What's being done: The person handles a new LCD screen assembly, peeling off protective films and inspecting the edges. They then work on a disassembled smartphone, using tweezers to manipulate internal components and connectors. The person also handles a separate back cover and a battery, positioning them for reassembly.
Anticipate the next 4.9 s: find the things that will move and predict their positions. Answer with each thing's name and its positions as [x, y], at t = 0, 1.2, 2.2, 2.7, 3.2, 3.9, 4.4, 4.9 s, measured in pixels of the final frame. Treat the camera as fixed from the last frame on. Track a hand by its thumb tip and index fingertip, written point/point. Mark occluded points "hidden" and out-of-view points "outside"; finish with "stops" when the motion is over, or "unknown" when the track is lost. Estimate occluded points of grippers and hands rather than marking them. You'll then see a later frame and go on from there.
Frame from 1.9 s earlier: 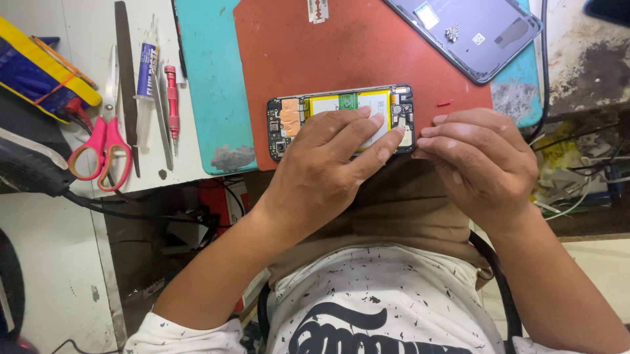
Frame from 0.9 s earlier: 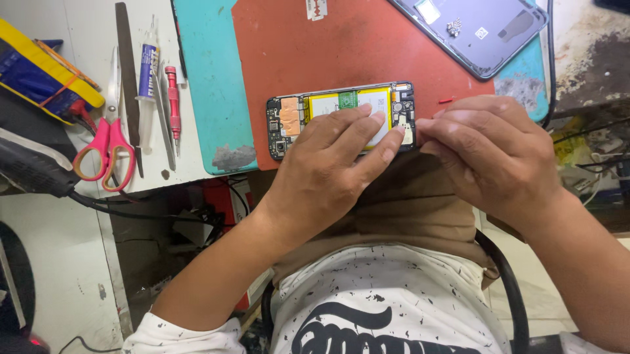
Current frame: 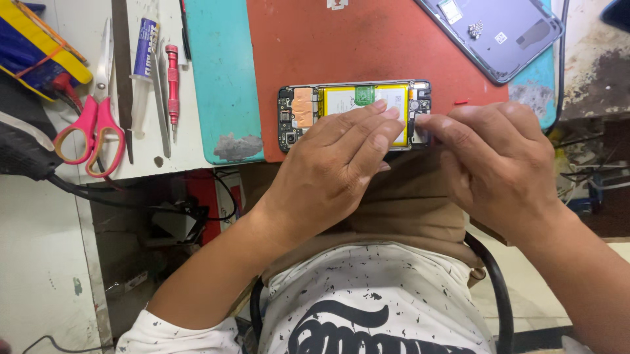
opened smartphone with yellow-edged battery: [354, 116] [366, 109] stops
gray phone back cover: [486, 24] [486, 24] [486, 24] outside outside [265, 10] [244, 20] [244, 20]
teal-edged phone midframe: hidden hidden hidden hidden outside outside outside [464, 20]
small silver metal plate: [450, 11] [448, 19] hidden hidden [382, 30] stops
left hand: [381, 158]/[396, 122] [434, 34]/[441, 3] [413, 10]/outside outside outside [220, 18]/outside [380, 3]/outside outside
right hand: [450, 140]/[422, 118] [408, 238]/[392, 226] [409, 232]/[393, 219] [402, 225]/[389, 213] [411, 220]/[399, 208] [503, 73]/outside [527, 37]/outside [504, 105]/[486, 106]

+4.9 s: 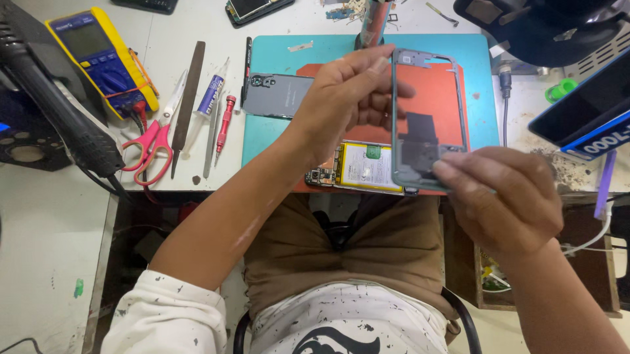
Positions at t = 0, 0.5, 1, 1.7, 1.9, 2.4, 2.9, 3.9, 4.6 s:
teal-edged phone midframe: [429, 120] [342, 119] [319, 139] [486, 152] [549, 179] [542, 199] [494, 170] [544, 223] [465, 125]
left hand: [380, 71]/[392, 55] [323, 103]/[329, 76] [306, 118]/[315, 103] [332, 134]/[328, 95] [324, 195]/[320, 133] [328, 192]/[299, 134] [284, 148]/[294, 136] [290, 143]/[296, 135] [268, 129]/[289, 146]
right hand: [452, 166]/[441, 163] [455, 175]/[455, 160] [472, 125]/[474, 116] [464, 190]/[489, 128] [536, 189]/[515, 162] [533, 198]/[510, 184] [479, 200]/[520, 145] [522, 257]/[571, 215] [448, 156]/[507, 109]

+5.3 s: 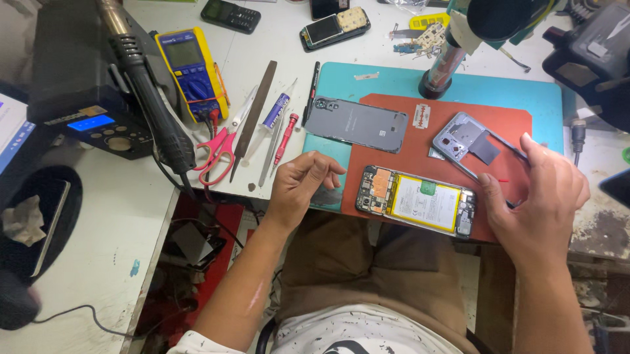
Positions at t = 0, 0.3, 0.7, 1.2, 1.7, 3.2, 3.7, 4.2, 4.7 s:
left hand: [323, 162]/[340, 175] [323, 162]/[340, 175] [324, 161]/[339, 173] [325, 162]/[338, 175] [327, 163]/[336, 176] [386, 232]/[372, 189] [378, 236]/[373, 191] [378, 227]/[373, 189] [371, 232]/[378, 180]
right hand: [481, 178]/[526, 148] [489, 178]/[531, 153] [491, 178]/[528, 158] [484, 181]/[520, 159] [493, 181]/[522, 159] [488, 184]/[500, 164] [402, 228]/[402, 184] [385, 238]/[391, 183] [449, 257]/[482, 219]

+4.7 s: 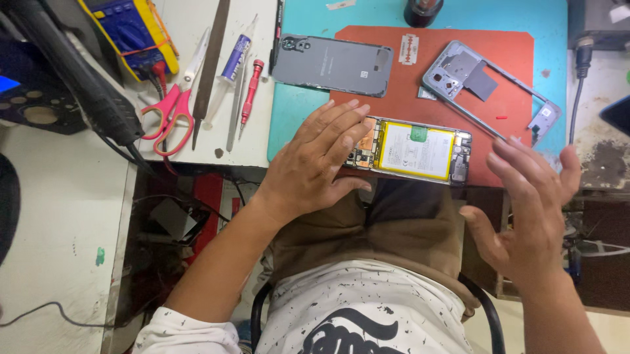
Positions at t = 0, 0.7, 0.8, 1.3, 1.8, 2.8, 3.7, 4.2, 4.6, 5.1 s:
opened smartphone with yellow-edged battery: [407, 150] [407, 150] [407, 150] [407, 150] [407, 150] [407, 150] [408, 155] [410, 151] [412, 149] [424, 132]
teal-edged phone midframe: [491, 95] [491, 95] [491, 95] [496, 100] [479, 106] [412, 148] [408, 155] [410, 150] [412, 149] [424, 128]
left hand: [367, 186]/[370, 125] [379, 148]/[395, 99] [384, 119]/[417, 74] [434, 111]/[497, 45] [403, 141]/[457, 36] [368, 190]/[396, 107] [357, 194]/[356, 125] [366, 190]/[359, 121] [369, 189]/[363, 116] [363, 127]/[378, 104]
right hand: [457, 203]/[495, 157] [437, 254]/[438, 245] [430, 247]/[429, 237] [433, 243]/[432, 233] [433, 242]/[432, 232] [437, 243]/[439, 232] [448, 191]/[475, 140] [447, 181]/[463, 151] [463, 182]/[465, 155] [458, 147]/[460, 118]

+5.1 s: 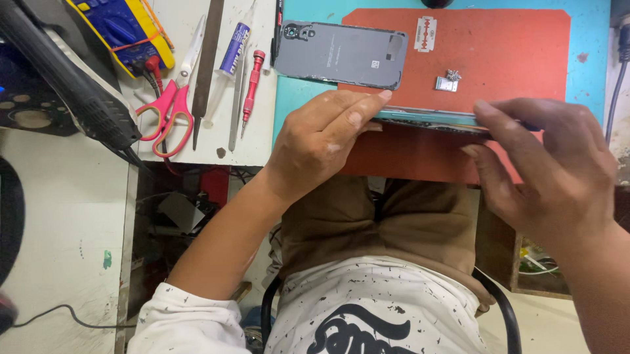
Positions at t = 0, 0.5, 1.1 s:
left hand: [370, 117]/[386, 91] [369, 110]/[380, 96] [373, 113]/[376, 98]
right hand: [476, 139]/[481, 107] [403, 121]/[402, 108] [398, 117]/[397, 114]

